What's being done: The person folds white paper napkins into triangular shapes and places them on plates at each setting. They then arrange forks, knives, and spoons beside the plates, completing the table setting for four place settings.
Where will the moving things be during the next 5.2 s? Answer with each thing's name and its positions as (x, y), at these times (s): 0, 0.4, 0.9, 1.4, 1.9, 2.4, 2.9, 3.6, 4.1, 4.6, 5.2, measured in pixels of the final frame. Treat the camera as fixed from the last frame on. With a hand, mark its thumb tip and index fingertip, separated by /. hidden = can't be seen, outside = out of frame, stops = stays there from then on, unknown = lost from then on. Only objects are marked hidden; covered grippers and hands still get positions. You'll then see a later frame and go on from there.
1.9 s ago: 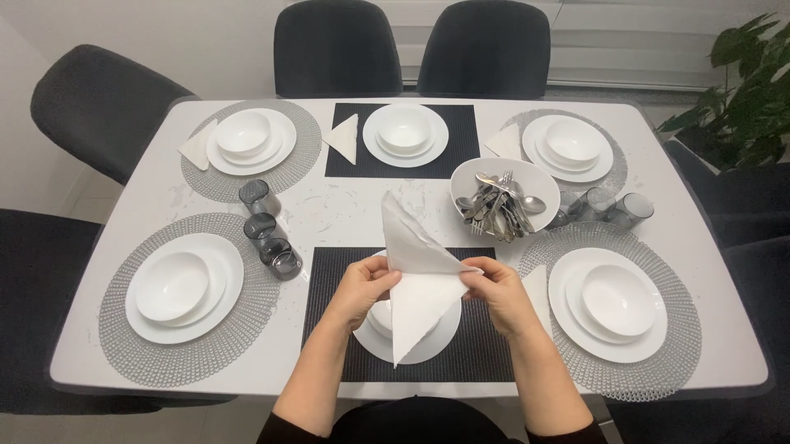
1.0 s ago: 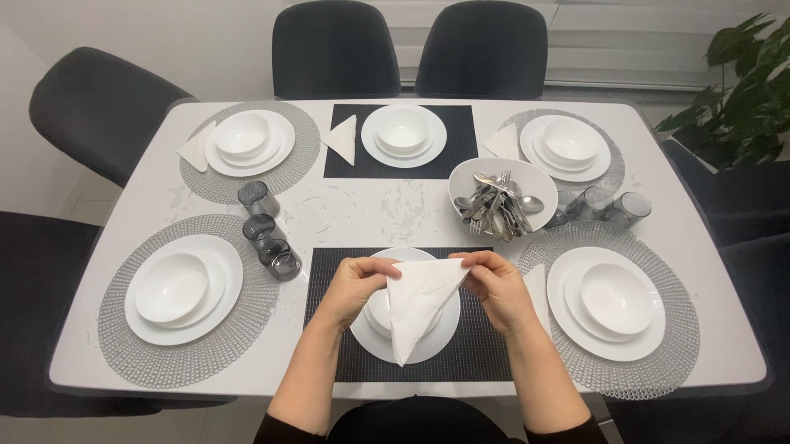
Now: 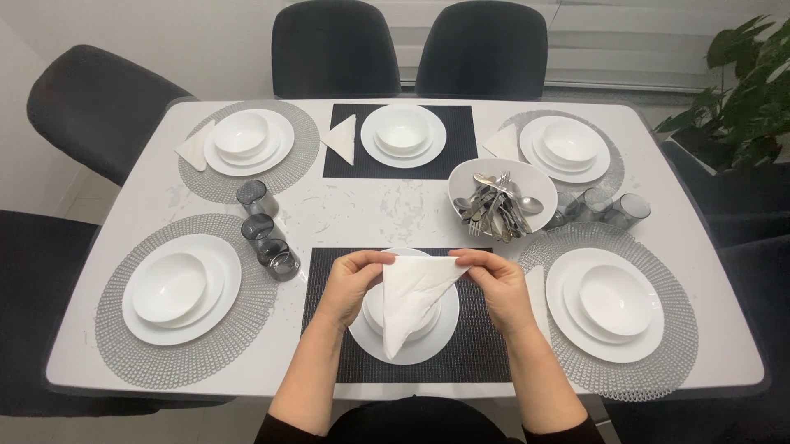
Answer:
white paper napkin: (413, 290) (414, 288) (411, 279) (418, 310) (409, 302) (410, 302) (419, 315) (406, 302) (407, 311) (395, 293) (353, 299)
left hand: (390, 267)/(395, 257) (397, 268)/(397, 255) (403, 277)/(406, 263) (416, 270)/(416, 260) (393, 256)/(395, 260) (393, 256)/(395, 260) (424, 297)/(420, 290) (399, 281)/(391, 267) (408, 271)/(411, 277) (385, 263)/(388, 271) (364, 280)/(359, 277)
right hand: (466, 263)/(459, 261) (472, 266)/(460, 259) (490, 263)/(468, 243) (426, 276)/(421, 278) (433, 269)/(432, 267) (454, 255)/(454, 251) (426, 279)/(425, 279) (420, 275)/(422, 276) (415, 259)/(417, 284) (428, 248)/(439, 284) (384, 282)/(388, 286)

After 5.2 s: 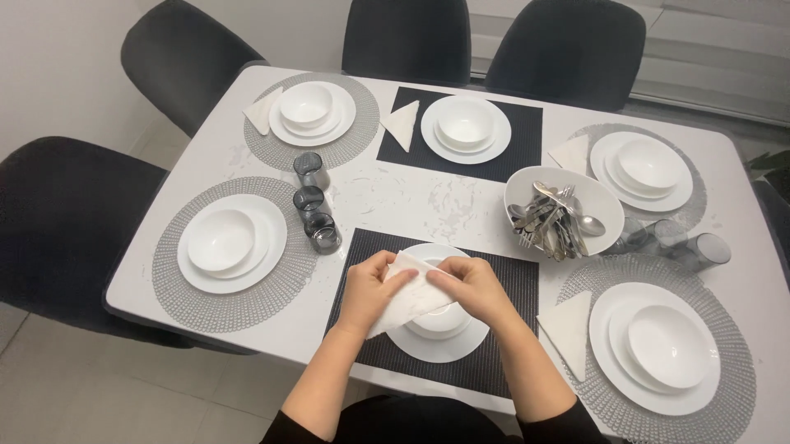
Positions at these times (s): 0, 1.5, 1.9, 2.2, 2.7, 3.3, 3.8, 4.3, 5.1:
white paper napkin: (411, 294) (349, 284) (346, 283) (353, 275) (358, 261) (361, 282) stops
left hand: (410, 271)/(405, 267) (353, 313)/(341, 311) (348, 309)/(334, 306) (354, 283)/(355, 266) (368, 292)/(363, 268) (368, 279)/(367, 255) (428, 261)/(426, 230) (469, 263)/(470, 237) (461, 259)/(461, 240)
right hand: (429, 276)/(432, 281) (440, 267)/(435, 261) (453, 270)/(450, 264) (465, 282)/(463, 276) (484, 303)/(482, 297) (494, 303)/(493, 295) (538, 286)/(536, 285) (563, 245)/(555, 237) (543, 226)/(552, 232)

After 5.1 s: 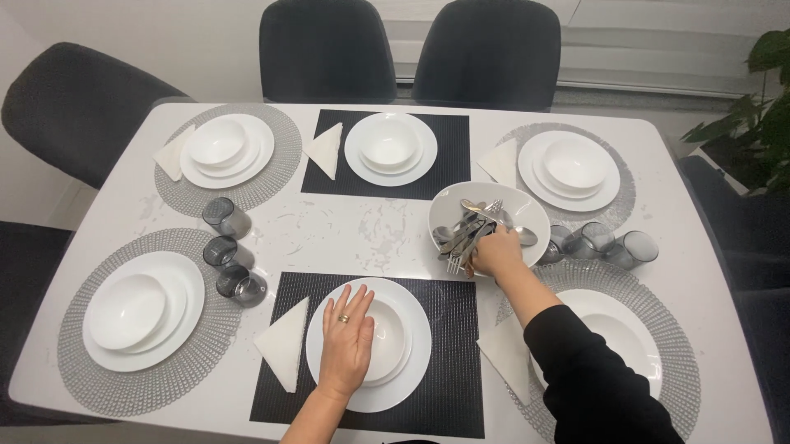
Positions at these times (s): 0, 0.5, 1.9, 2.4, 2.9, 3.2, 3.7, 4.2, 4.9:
white paper napkin: hidden hidden (397, 318) (360, 332) (256, 328) (227, 377) (221, 354) (256, 351) (268, 323)
left hand: (368, 320)/(373, 294) (350, 320)/(358, 299) (390, 328)/(389, 324) (367, 336)/(366, 325) (253, 349)/(214, 284) (227, 355)/(237, 346) (191, 336)/(203, 331) (223, 338)/(227, 324) (234, 316)/(244, 303)
right hand: (473, 251)/(485, 255) (486, 252)/(481, 259) (446, 317)/(442, 304) (370, 345)/(368, 332) (287, 336)/(280, 330) (237, 345)/(230, 345) (258, 349)/(272, 316) (305, 320)/(304, 323) (309, 302)/(310, 303)

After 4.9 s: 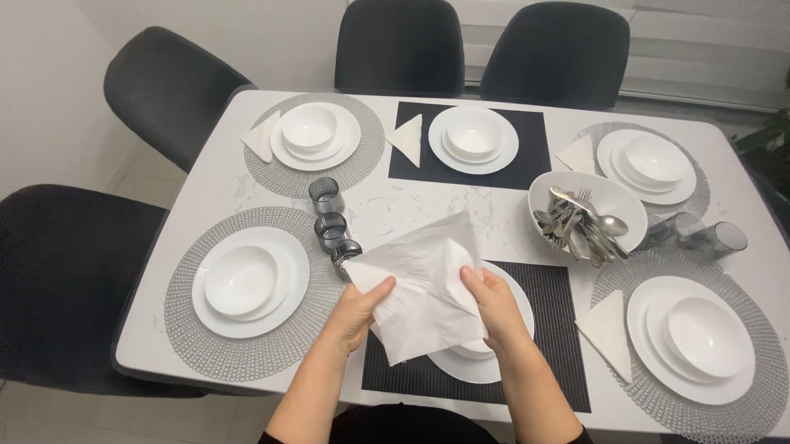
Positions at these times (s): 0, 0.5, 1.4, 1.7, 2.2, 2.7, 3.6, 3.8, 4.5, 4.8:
white paper napkin: (420, 286) (384, 288) (301, 273) (291, 275) (283, 294) (288, 285) (297, 284) (311, 276) (311, 279) (306, 268)
left hand: (397, 276)/(389, 268) (352, 274)/(349, 275) (269, 244)/(267, 257) (255, 250)/(255, 251) (283, 260)/(283, 248) (278, 246)/(274, 256) (271, 237)/(269, 254) (279, 242)/(278, 257) (294, 241)/(297, 253) (280, 236)/(280, 250)
right hand: (462, 267)/(453, 271) (426, 267)/(425, 270) (334, 248)/(343, 251) (324, 246)/(329, 253) (292, 253)/(294, 263) (314, 264)/(321, 269) (319, 267)/(333, 254) (330, 245)/(338, 249) (321, 247)/(325, 247) (326, 231)/(332, 239)

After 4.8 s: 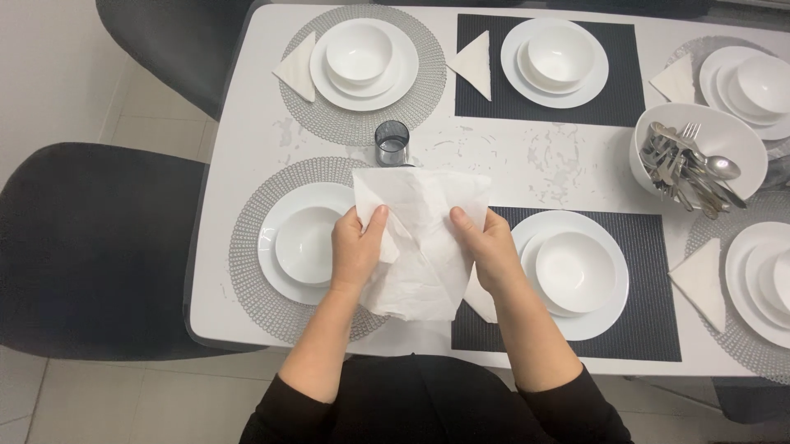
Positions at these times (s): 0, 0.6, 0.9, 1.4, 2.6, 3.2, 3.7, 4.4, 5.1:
white paper napkin: (418, 244) (413, 260) (422, 282) (422, 251) (405, 217) (414, 211) (420, 228) (458, 232) (453, 253)
left hand: (383, 207)/(381, 222) (400, 208)/(367, 169) (424, 228)/(408, 231) (364, 198)/(366, 216) (351, 191)/(345, 186) (347, 194)/(347, 191) (339, 194)/(346, 198) (389, 206)/(387, 181) (429, 249)/(431, 240)
right hand: (447, 204)/(444, 209) (431, 223)/(428, 228) (419, 241)/(422, 243) (476, 210)/(466, 203) (451, 245)/(453, 236) (487, 221)/(489, 208) (507, 210)/(514, 193) (486, 229)/(475, 219) (499, 229)/(484, 193)

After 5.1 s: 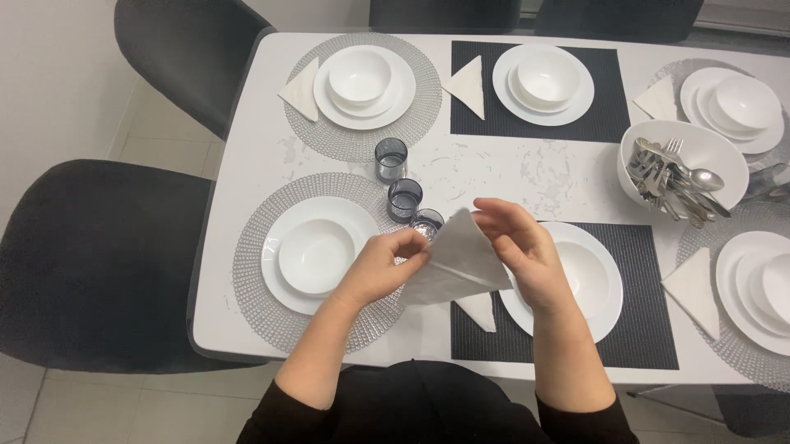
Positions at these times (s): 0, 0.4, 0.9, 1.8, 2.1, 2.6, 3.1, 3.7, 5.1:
white paper napkin: (453, 261) (437, 235) (430, 236) (416, 229) (411, 229) stops
left hand: (430, 258)/(432, 250) (414, 239)/(413, 231) (424, 241)/(419, 237) (405, 227)/(405, 229) (400, 225)/(401, 228) (398, 227)/(398, 231) (400, 226)/(400, 229) (402, 228)/(403, 229) (399, 228)/(398, 222)
right hand: (495, 236)/(481, 203) (451, 249)/(455, 240) (452, 238)/(454, 225) (455, 244)/(453, 250) (459, 237)/(467, 230) (449, 242)/(461, 225) (449, 245)/(459, 242) stops

